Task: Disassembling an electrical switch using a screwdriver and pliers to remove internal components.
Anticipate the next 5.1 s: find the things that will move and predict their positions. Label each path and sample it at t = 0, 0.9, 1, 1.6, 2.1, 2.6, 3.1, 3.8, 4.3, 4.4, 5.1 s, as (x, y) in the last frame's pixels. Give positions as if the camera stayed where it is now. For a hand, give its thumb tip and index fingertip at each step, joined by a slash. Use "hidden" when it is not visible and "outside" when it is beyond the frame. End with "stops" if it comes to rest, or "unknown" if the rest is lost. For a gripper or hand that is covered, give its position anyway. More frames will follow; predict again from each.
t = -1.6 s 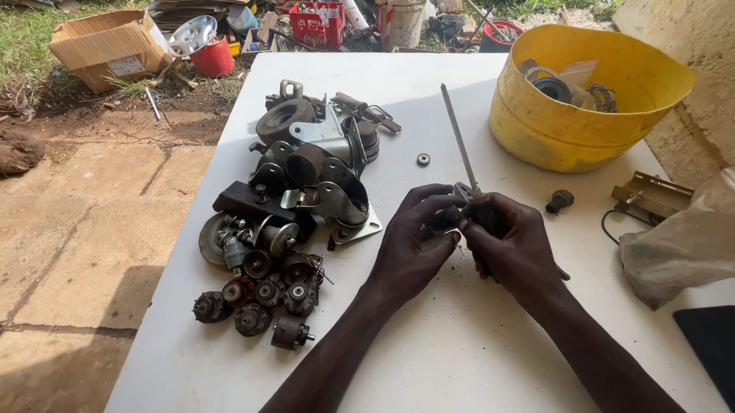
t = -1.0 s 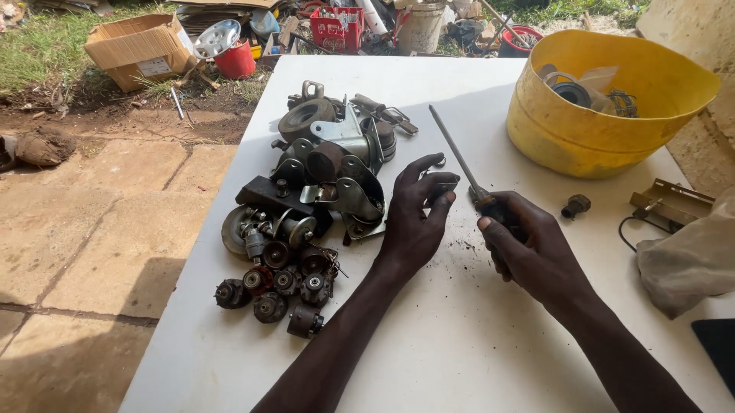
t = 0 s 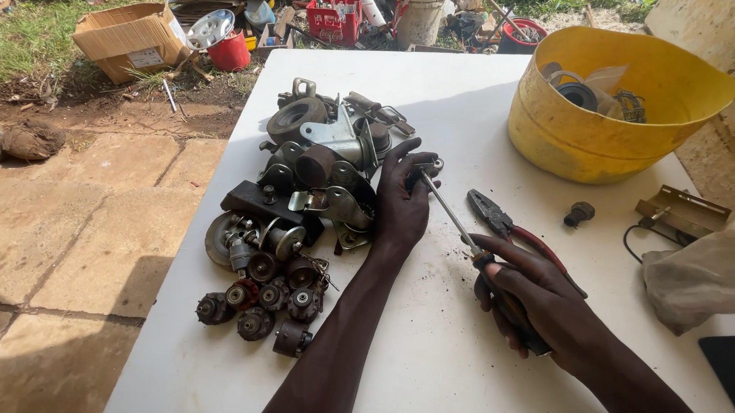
black and orange screwdriver handle: (511, 303) (507, 306) (506, 307) (511, 309) (531, 267) (529, 285) (531, 269) (523, 294) (518, 297) (518, 297) (526, 301)
long steel screwdriver shaft: (448, 211) (444, 211) (444, 211) (449, 214) (451, 196) (451, 202) (461, 202) (457, 206) (452, 210) (452, 210) (456, 214)
right hand: (489, 266)/(467, 239) (488, 259)/(458, 245) (486, 259)/(459, 253) (481, 255)/(455, 235) (525, 260)/(518, 222) (525, 261)/(491, 252) (517, 274)/(516, 224) (511, 277)/(484, 242) (508, 279)/(483, 247) (508, 279)/(481, 249) (522, 276)/(486, 272)

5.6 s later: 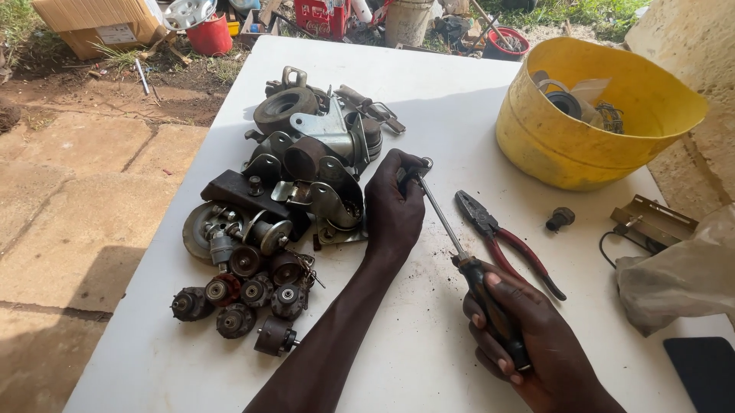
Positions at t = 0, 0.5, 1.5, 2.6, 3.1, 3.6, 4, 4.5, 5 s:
small metal electrical switch: (410, 176) (415, 179) (409, 177) (413, 181) (422, 172) (441, 177) (451, 183) (465, 190) (482, 202)
black and orange screwdriver handle: (494, 312) (491, 300) (508, 308) (491, 306) (555, 246) (534, 223) (532, 224) (534, 221) hidden
long steel screwdriver shaft: (441, 215) (449, 222) (445, 214) (448, 223) (511, 169) (479, 175) (480, 173) (484, 172) (485, 168)
left hand: (408, 185)/(422, 169) (409, 191)/(424, 176) (408, 188)/(424, 170) (411, 192)/(426, 175) (418, 182)/(426, 155) (441, 196)/(445, 157) (450, 202)/(457, 168) (459, 209)/(477, 167) (482, 226)/(476, 175)
right hand: (488, 277)/(461, 280) (480, 295)/(482, 251) (508, 282)/(491, 292) (485, 310)/(485, 260) (536, 252)/(537, 238) (523, 229)/(524, 205) (522, 235)/(525, 209) (512, 225)/(515, 199) (498, 214)/(488, 206)

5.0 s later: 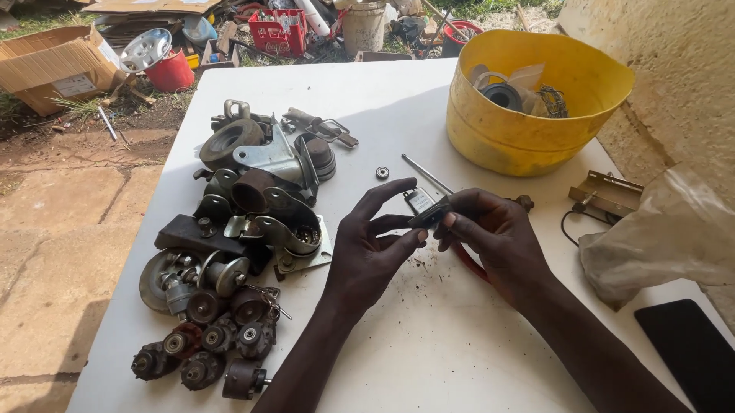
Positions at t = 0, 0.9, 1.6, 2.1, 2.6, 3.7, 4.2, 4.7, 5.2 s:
small metal electrical switch: (426, 208) (437, 208) (438, 215) (438, 216) (435, 223) (447, 215) (441, 224) (429, 225) (383, 235)
black and orange screwdriver handle: hidden hidden hidden hidden hidden hidden (466, 199) (479, 203) (489, 206)
long steel screwdriver shaft: (427, 174) (427, 174) (427, 174) (427, 174) (427, 174) (427, 174) (427, 174) (427, 174) (432, 159)
left hand: (427, 232)/(414, 182) (431, 231)/(407, 190) (435, 244)/(421, 188) (434, 244)/(421, 189) (436, 241)/(417, 225) (436, 238)/(427, 233) (427, 227)/(425, 229) (428, 232)/(434, 211) (397, 219)/(404, 227)
right hand: (445, 217)/(436, 209) (457, 226)/(449, 216) (459, 229)/(459, 219) (459, 229)/(459, 221) (461, 214)/(451, 197) (464, 213)/(456, 203) (454, 220)/(447, 221) (453, 215)/(442, 212) (478, 207)/(484, 194)

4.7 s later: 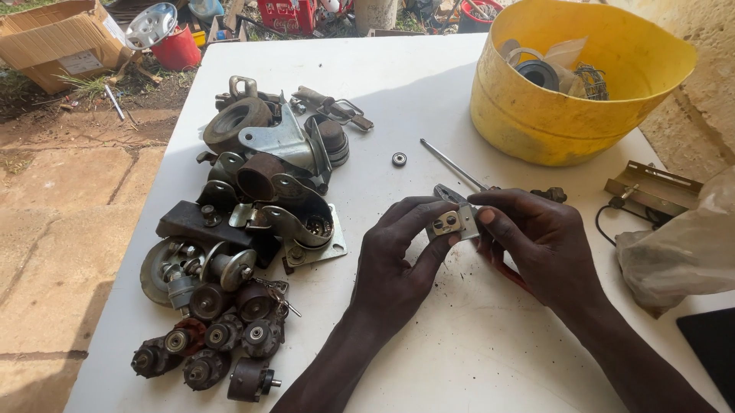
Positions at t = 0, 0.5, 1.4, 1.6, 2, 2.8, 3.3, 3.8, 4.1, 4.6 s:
small metal electrical switch: (454, 223) (401, 232) (358, 219) (343, 215) (408, 247) (417, 298) (413, 301) (379, 248) (375, 240) (387, 244)
black and orange screwdriver handle: (509, 198) (519, 201) (493, 250) (518, 204) (517, 202) (515, 194) (508, 217) (516, 220) (517, 231) (530, 284)
long steel screwdriver shaft: (451, 164) (457, 148) (259, 151) (374, 215) (433, 268) (425, 333) (412, 347) (406, 239) (405, 204) (424, 199)
left hand: (454, 232)/(461, 208) (418, 215)/(425, 223) (242, 137)/(287, 153) (354, 165)/(375, 200) (444, 223)/(452, 231) (468, 285)/(480, 283) (470, 294)/(466, 311) (390, 188)/(428, 215) (367, 178)/(395, 194) (362, 188)/(408, 191)
right hand: (480, 211)/(467, 207) (505, 201)/(513, 187) (486, 253)/(466, 245) (510, 214)/(494, 195) (511, 211)/(496, 189) (523, 199)/(496, 183) (514, 219)/(482, 218) (515, 228)/(486, 212) (505, 236)/(480, 219) (484, 257)/(474, 260)

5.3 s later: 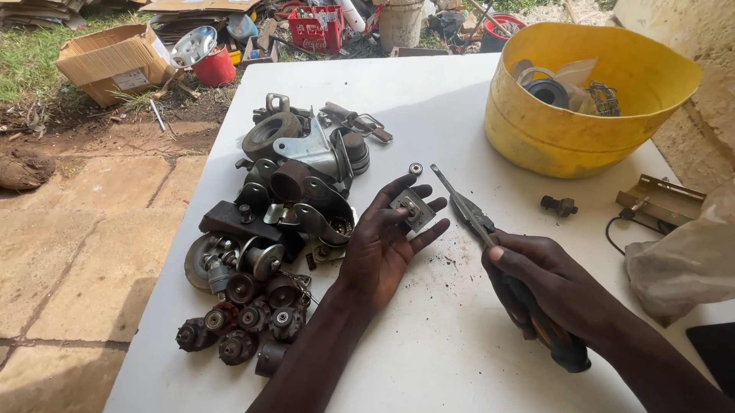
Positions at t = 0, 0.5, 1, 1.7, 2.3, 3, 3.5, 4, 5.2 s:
small metal electrical switch: (412, 210) (397, 213) (401, 189) (405, 193) (418, 198) (425, 200) (414, 203) stops
black and orange screwdriver handle: (542, 319) (533, 359) (523, 365) (538, 364) (544, 352) (548, 346) (530, 363) (522, 371) (529, 364)
long steel screwdriver shaft: (462, 204) (445, 236) (437, 236) (441, 244) (445, 241) (443, 241) (431, 248) (431, 249) (435, 243)
left hand: (409, 213)/(415, 178) (385, 195)/(382, 185) (384, 162)/(390, 154) (389, 163)/(398, 166) (399, 160)/(422, 165) (411, 164)/(425, 163) (389, 173)/(422, 180) (392, 178)/(429, 185) (394, 168)/(420, 179)
right hand: (487, 252)/(503, 282) (473, 275)/(450, 303) (465, 277)/(445, 279) (470, 279)/(452, 292) (471, 273)/(465, 290) (475, 273)/(456, 285) (459, 282)/(450, 302) (454, 285)/(461, 312) (459, 277)/(481, 314)

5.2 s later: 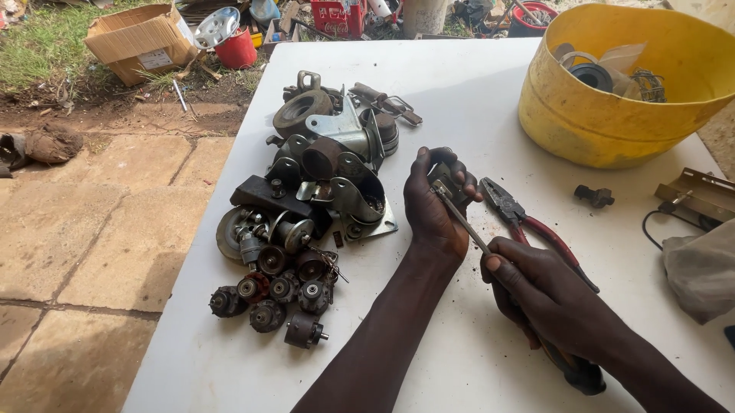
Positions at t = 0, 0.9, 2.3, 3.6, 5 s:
small metal electrical switch: (446, 186) (439, 177) (427, 179) (433, 179) (466, 224)
black and orange screwdriver handle: (557, 346) (547, 357) (536, 362) (566, 353) (574, 231)
long steel screwdriver shaft: (465, 224) (463, 228) (456, 230) (475, 220) (517, 195)
left hand: (425, 148)/(451, 160) (419, 145)/(439, 129) (405, 143)/(443, 160) (409, 142)/(437, 148) (456, 198)/(470, 186)
right hand: (488, 259)/(508, 296) (484, 268)/(499, 304) (477, 267)/(481, 303) (500, 252)/(499, 286) (544, 224)/(542, 208)

